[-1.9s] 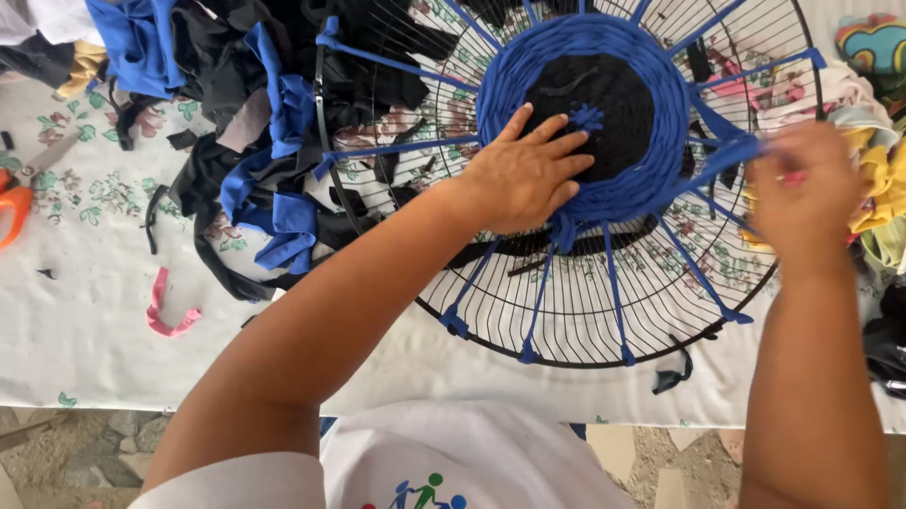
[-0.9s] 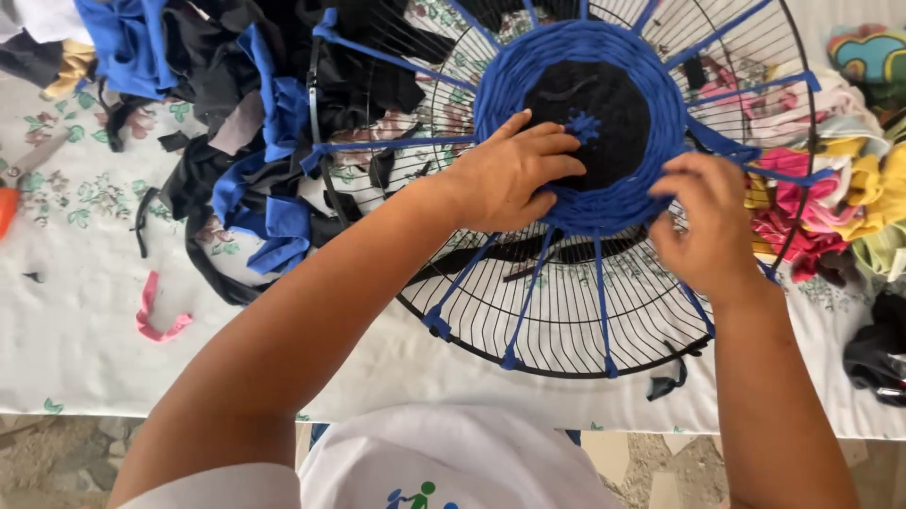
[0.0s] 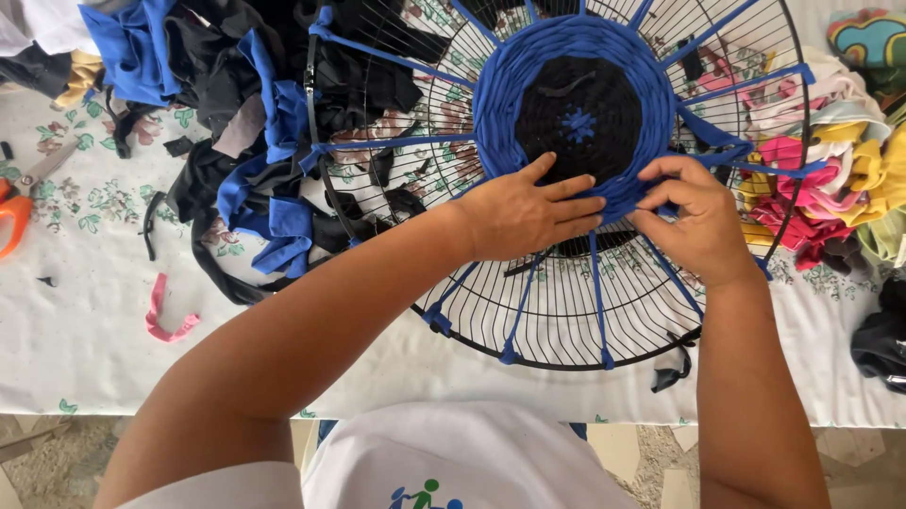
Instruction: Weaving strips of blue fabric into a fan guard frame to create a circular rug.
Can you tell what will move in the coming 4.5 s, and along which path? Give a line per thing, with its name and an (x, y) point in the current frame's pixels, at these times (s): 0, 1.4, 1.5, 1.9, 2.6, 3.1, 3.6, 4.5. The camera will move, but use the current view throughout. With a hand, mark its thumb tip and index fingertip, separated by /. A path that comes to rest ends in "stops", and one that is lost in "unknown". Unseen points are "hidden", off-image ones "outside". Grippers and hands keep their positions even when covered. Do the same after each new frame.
blue fabric weaving strip: (715, 144) (739, 149) (696, 129) (616, 236) (617, 246) (597, 250) (613, 236) (603, 233)
left hand: (551, 238)/(598, 220) (571, 240)/(599, 236) (567, 236)/(598, 232) (560, 236)/(570, 226) (562, 234)/(574, 227) (564, 237)/(575, 230) (551, 181)/(605, 142) (543, 182)/(596, 147)
right hand: (635, 216)/(646, 210) (754, 137)/(753, 118) (722, 155)/(725, 139) (638, 234)/(624, 216) (663, 198)/(673, 182) (619, 243)/(623, 229) (644, 216)/(651, 194) (627, 230)/(631, 207)

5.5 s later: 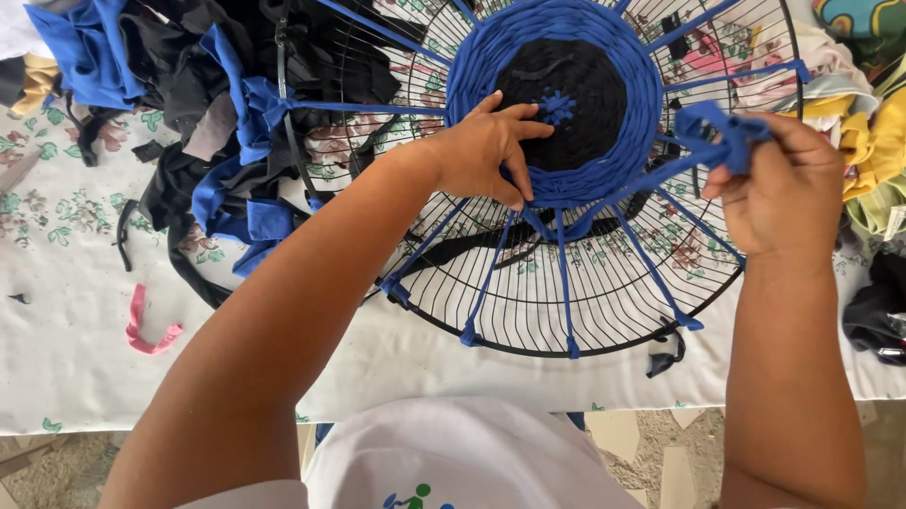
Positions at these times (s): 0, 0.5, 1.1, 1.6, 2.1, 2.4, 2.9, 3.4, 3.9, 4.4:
wire fan guard with woven rug: (553, 110) (555, 110) (551, 102) (550, 93) (562, 99) (552, 94) (534, 86) (539, 85) (540, 89) (537, 93)
blue fabric weaving strip: (701, 141) (700, 123) (682, 112) (672, 107) (623, 199) (608, 195) (564, 207) (689, 150) (698, 124) (684, 131)
left hand: (513, 213)/(520, 202) (522, 207)/(525, 201) (545, 211)/(543, 211) (541, 207)/(525, 205) (542, 209)/(522, 209) (522, 199)/(512, 197) (459, 175)/(453, 178) (469, 176)/(458, 180) (462, 181)/(455, 181) (467, 158)/(532, 119)
right hand: (750, 151)/(737, 137) (768, 118)/(723, 117) (720, 122)/(711, 103) (697, 126)/(702, 100) (638, 226)/(629, 203) (636, 200)/(633, 190) (571, 206)/(564, 189) (769, 114)/(770, 103) (737, 106)/(731, 113) (590, 192)/(595, 177)

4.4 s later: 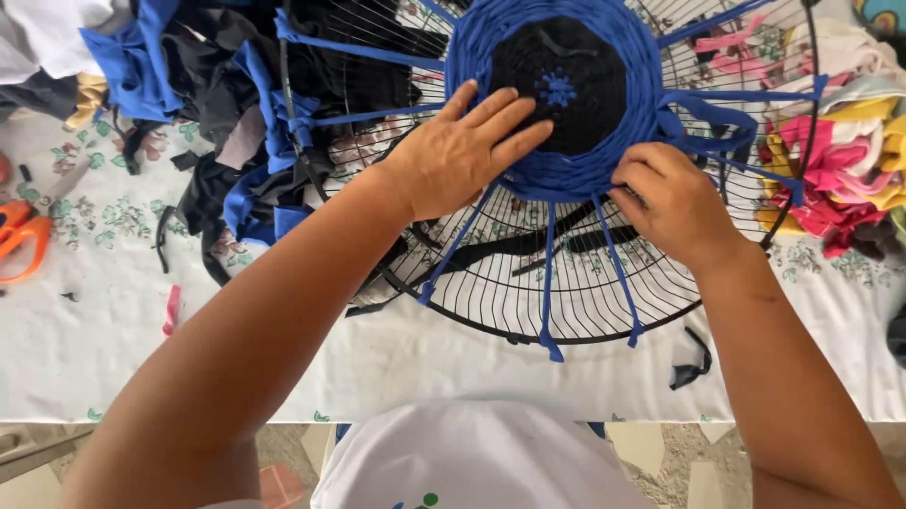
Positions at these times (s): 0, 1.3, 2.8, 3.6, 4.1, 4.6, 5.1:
wire fan guard with woven rug: (555, 93) (562, 69) (555, 75) (559, 77) (559, 78) (547, 114) (556, 111)
blue fabric weaving strip: (711, 127) (666, 142) (650, 165) (632, 190) (649, 160) (741, 63) (817, 50)
left hand: (484, 160)/(550, 120) (590, 190)/(597, 188) (596, 186)/(586, 190) (595, 190)/(589, 191) (584, 197)/(591, 192) (529, 240)/(600, 222) (669, 120)/(706, 96)
right hand: (611, 193)/(616, 177) (672, 152)/(671, 141) (676, 154)/(666, 107) (658, 181)/(656, 170) (673, 153)/(663, 129) outside outside

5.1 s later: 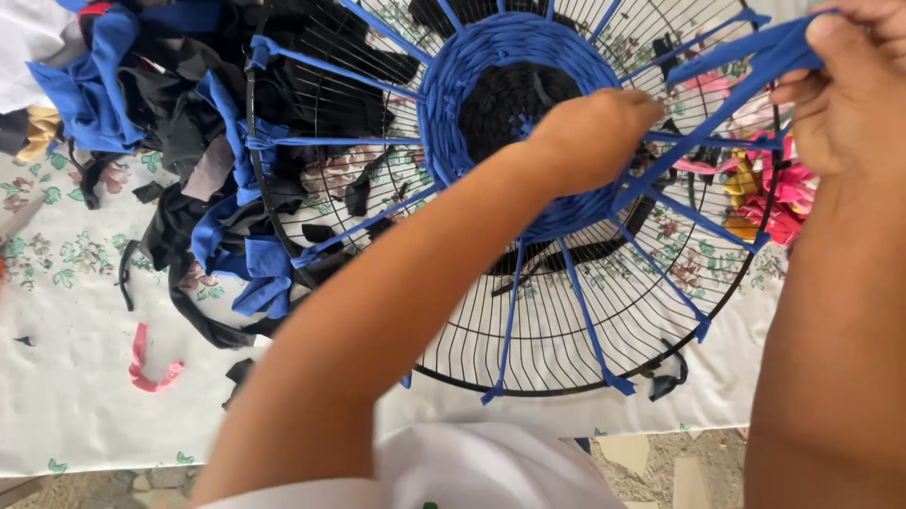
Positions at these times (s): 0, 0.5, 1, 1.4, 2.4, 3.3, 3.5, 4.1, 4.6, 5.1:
wire fan guard with woven rug: (521, 130) (533, 127) (525, 123) (526, 124) (546, 143) (541, 182) (548, 181) (552, 177) (560, 180) (575, 175)
blue fabric weaving strip: (750, 71) (664, 169) (667, 71) (669, 73) (711, 25) (590, 32) (575, 54) (563, 37) (537, 13) (539, 19)
left hand: (624, 137)/(656, 113) (655, 134)/(663, 127) (665, 63)/(661, 51) (678, 45)/(685, 25) (654, 19)/outside outside outside outside (519, 1)/outside (515, 33)/(527, 5)
right hand: (828, 37)/(824, 35) (672, 145)/(664, 141) (678, 142)/(664, 147) (672, 149)/(673, 150) (740, 37)/outside (640, 70)/(633, 60) (631, 106)/(624, 97) (615, 92)/(618, 92) (559, 41)/outside (552, 29)/(557, 23)

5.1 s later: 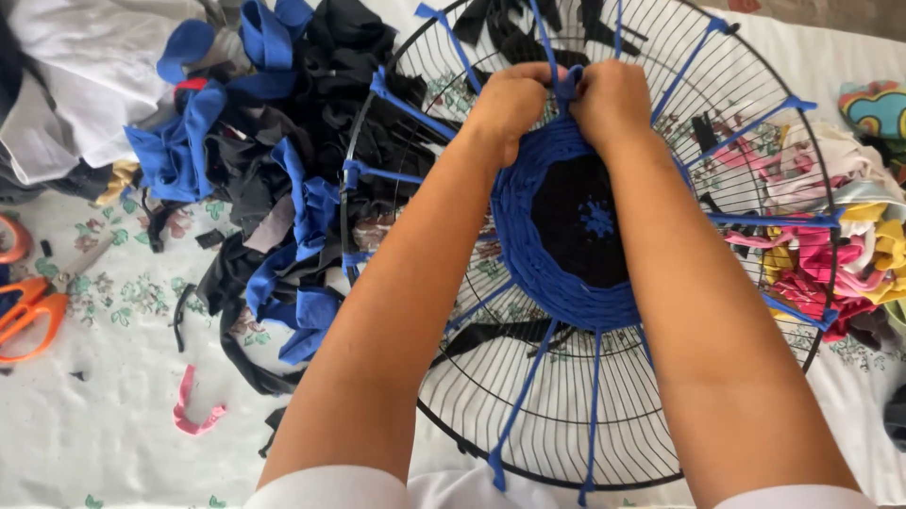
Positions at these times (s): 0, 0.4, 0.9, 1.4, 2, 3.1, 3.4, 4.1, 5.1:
wire fan guard with woven rug: (595, 222) (588, 225) (583, 223) (581, 218) (582, 216) (590, 223) (586, 227) (579, 238) (574, 233)
blue fabric weaving strip: (566, 85) (562, 78) (521, 85) (490, 135) (500, 149) (528, 139) (522, 143) (508, 156) (503, 155)
left hand: (546, 96)/(557, 73) (556, 106)/(568, 86) (508, 93)/(493, 75) (491, 138)/(495, 137) (474, 161)/(490, 161) (522, 147)/(526, 137) (518, 145)/(524, 135) (522, 157)/(520, 146) (529, 175)/(521, 144)
right hand: (577, 93)/(581, 89) (559, 111)/(556, 99) (578, 84)/(568, 61) (526, 128)/(507, 87) (527, 122)/(538, 124) (637, 140)/(660, 111) (676, 152)/(672, 129) (659, 195)/(654, 183) (628, 191)/(622, 191)

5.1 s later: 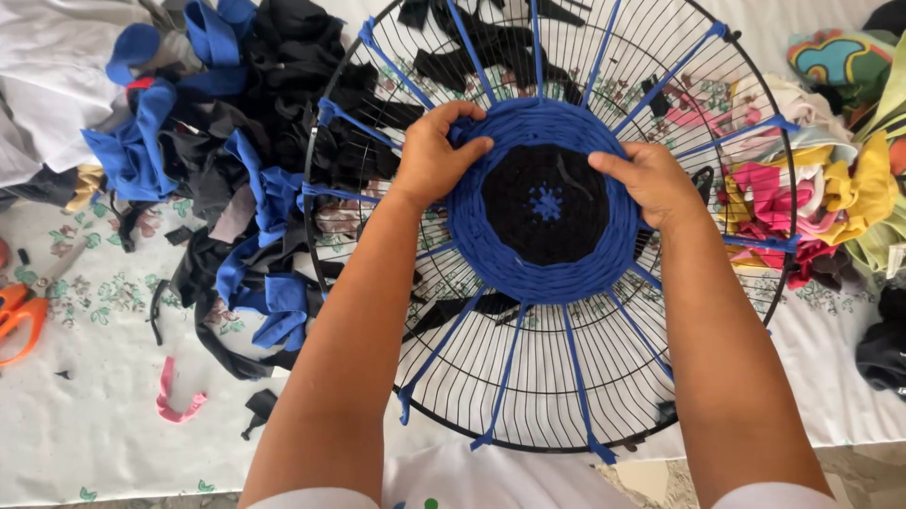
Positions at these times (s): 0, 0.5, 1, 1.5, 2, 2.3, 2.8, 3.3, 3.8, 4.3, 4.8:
wire fan guard with woven rug: (545, 206) (547, 205) (549, 199) (545, 206) (540, 213) (533, 203) (533, 201) (486, 191) (508, 190) stops
blue fabric weaving strip: (464, 131) (469, 129) (473, 121) (467, 126) (447, 122) (451, 122) hidden hidden hidden hidden hidden
loose blue fabric strip: (136, 153) (136, 153) (136, 153) (136, 153) (136, 153) (136, 153) (136, 153) (136, 153) (136, 153) (154, 115) (352, 113)
left hand: (492, 150)/(481, 119) (491, 141)/(482, 118) (492, 135)/(482, 111) (484, 131)/(480, 110) (453, 118)/(447, 98) (452, 137)/(454, 118) (458, 128)/(463, 124) (447, 144)/(447, 141) (436, 130)/(414, 88) (435, 138)/(429, 111) (424, 130)/(425, 127)
right hand: (596, 159)/(591, 159) (604, 133)/(619, 175) (591, 148)/(603, 166) (631, 128)/(627, 175) (627, 135)/(621, 165) (574, 147)/(589, 158) (552, 151)/(589, 147) (447, 175)/(457, 154) (208, 145)/(206, 113) (218, 122)/(223, 120) (553, 102)/(541, 107)

